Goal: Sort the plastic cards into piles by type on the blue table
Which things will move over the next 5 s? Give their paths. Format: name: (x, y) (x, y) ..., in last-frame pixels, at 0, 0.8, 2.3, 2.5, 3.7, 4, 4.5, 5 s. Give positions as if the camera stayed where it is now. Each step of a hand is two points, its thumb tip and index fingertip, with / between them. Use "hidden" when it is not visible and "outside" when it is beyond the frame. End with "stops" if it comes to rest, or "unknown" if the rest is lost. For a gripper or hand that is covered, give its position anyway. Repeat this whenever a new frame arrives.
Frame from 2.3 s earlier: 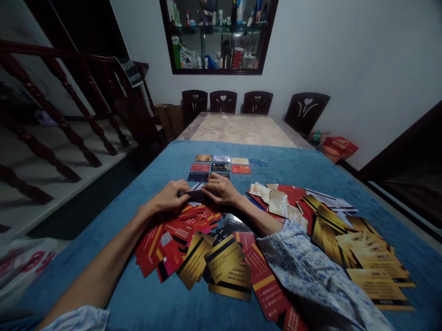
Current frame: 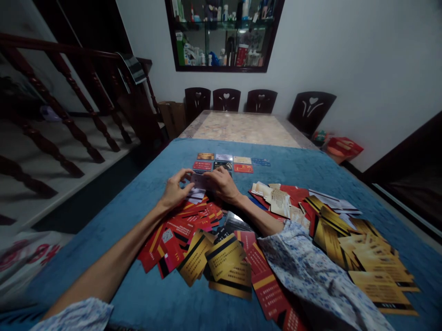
pale lavender card: (200, 181) (200, 183) (201, 178) (205, 174) (224, 152) stops
left hand: (193, 184)/(194, 175) (196, 193)/(200, 178) (193, 185)/(198, 174) (197, 181)/(202, 171) (215, 159)/(217, 158) stops
right hand: (207, 181)/(201, 177) (206, 179)/(201, 177) (210, 186)/(207, 173) (214, 182)/(211, 171) (230, 161)/(229, 156) stops

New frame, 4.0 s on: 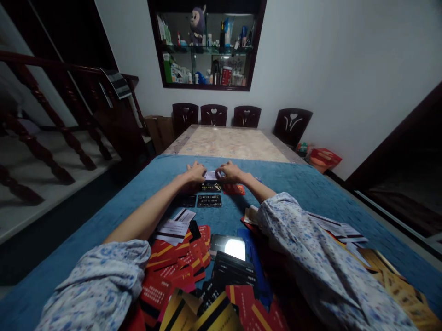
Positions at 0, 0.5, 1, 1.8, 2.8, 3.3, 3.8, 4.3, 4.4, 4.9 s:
left hand: (202, 180)/(204, 180) (203, 181)/(204, 181) (201, 180)/(205, 179) (175, 198)/(186, 192) (162, 232)/(169, 226) (164, 239)/(174, 229) (165, 240)/(176, 231) (165, 235)/(173, 236) (164, 232)/(170, 235) (157, 229)/(174, 220)
right hand: (219, 181)/(216, 175) (219, 181)/(217, 179) (218, 182)/(217, 177) (212, 187)/(206, 182) (186, 237)/(178, 226) (186, 245)/(180, 232) (185, 248)/(180, 236) (185, 243)/(180, 235) (186, 236)/(180, 232) (189, 225)/(178, 216)

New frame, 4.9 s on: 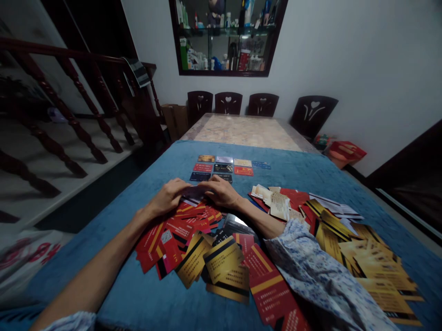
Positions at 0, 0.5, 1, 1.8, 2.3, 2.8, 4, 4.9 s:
pale lavender card: (193, 192) (195, 192) (196, 190) (197, 190) (198, 186) (208, 172) (224, 157) (224, 158)
left hand: (181, 193)/(193, 188) (186, 193)/(193, 184) (189, 197)/(194, 183) (189, 197)/(194, 185) (190, 192)/(195, 182) (201, 177)/(206, 168) (217, 161)/(218, 161) (216, 162)/(218, 162)
right hand: (205, 193)/(196, 186) (205, 196)/(196, 182) (204, 198)/(198, 180) (201, 200)/(201, 183) (203, 195)/(203, 180) (215, 180)/(214, 168) (232, 163)/(228, 157) (233, 163)/(230, 162)

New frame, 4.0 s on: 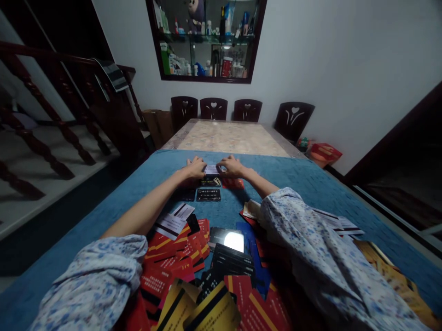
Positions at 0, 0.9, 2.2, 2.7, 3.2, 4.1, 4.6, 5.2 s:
pale lavender card: (169, 226) (169, 226) (169, 226) (169, 226) (169, 226) (170, 232) (171, 236) (169, 227)
left hand: (203, 174)/(204, 173) (202, 175)/(204, 174) (180, 191)/(188, 184) (168, 210)/(179, 201) (160, 225)/(170, 215) (163, 239)/(168, 226) (161, 240)/(169, 231) (159, 227)/(158, 233)
right hand: (220, 175)/(216, 168) (221, 176)/(218, 174) (218, 187)/(211, 184) (200, 208)/(192, 203) (179, 236)/(174, 225) (181, 247)/(178, 231) (178, 246)/(182, 235) (181, 218)/(176, 215)

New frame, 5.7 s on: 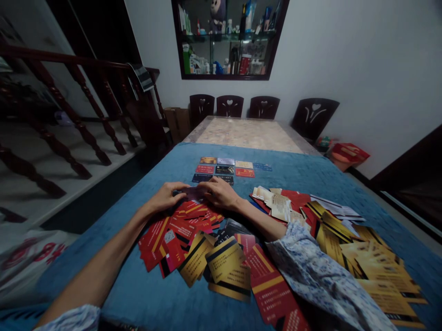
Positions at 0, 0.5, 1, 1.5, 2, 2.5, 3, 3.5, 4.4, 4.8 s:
pale lavender card: (194, 193) (194, 192) (196, 192) (197, 191) (202, 184) (215, 171) (225, 161) stops
left hand: (186, 194)/(191, 190) (187, 196)/(192, 186) (189, 200)/(194, 186) (190, 198)/(193, 187) (195, 191)/(199, 180) (208, 177)/(213, 170) (217, 166)/(218, 164) stops
right hand: (205, 194)/(196, 187) (203, 199)/(198, 183) (201, 200)/(201, 183) (202, 200)/(202, 184) (208, 193)/(209, 179) (224, 179)/(221, 168) (231, 169)/(230, 161) (234, 165)/(232, 160) stops

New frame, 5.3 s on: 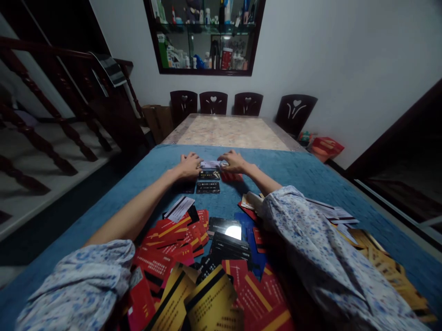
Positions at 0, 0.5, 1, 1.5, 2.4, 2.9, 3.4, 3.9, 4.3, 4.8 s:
pale lavender card: (180, 209) (180, 209) (180, 209) (176, 212) (181, 212) (181, 206) (181, 200) (182, 198) (186, 192) (179, 198)
left hand: (200, 169)/(205, 164) (187, 185)/(192, 176) (172, 209)/(179, 198) (171, 218)/(170, 214) (176, 218)/(179, 216) (168, 210)/(174, 212) (167, 205)/(173, 206) (166, 204)/(172, 202) (167, 203)/(173, 202) (171, 203)/(176, 198)
right hand: (221, 169)/(217, 161) (216, 177)/(210, 170) (187, 205)/(179, 198) (181, 214)/(174, 209) (190, 218)/(185, 208) (188, 205)/(186, 207) (195, 200)/(190, 199) (194, 201)/(194, 200) (189, 189)/(185, 187) (179, 198)/(179, 196)

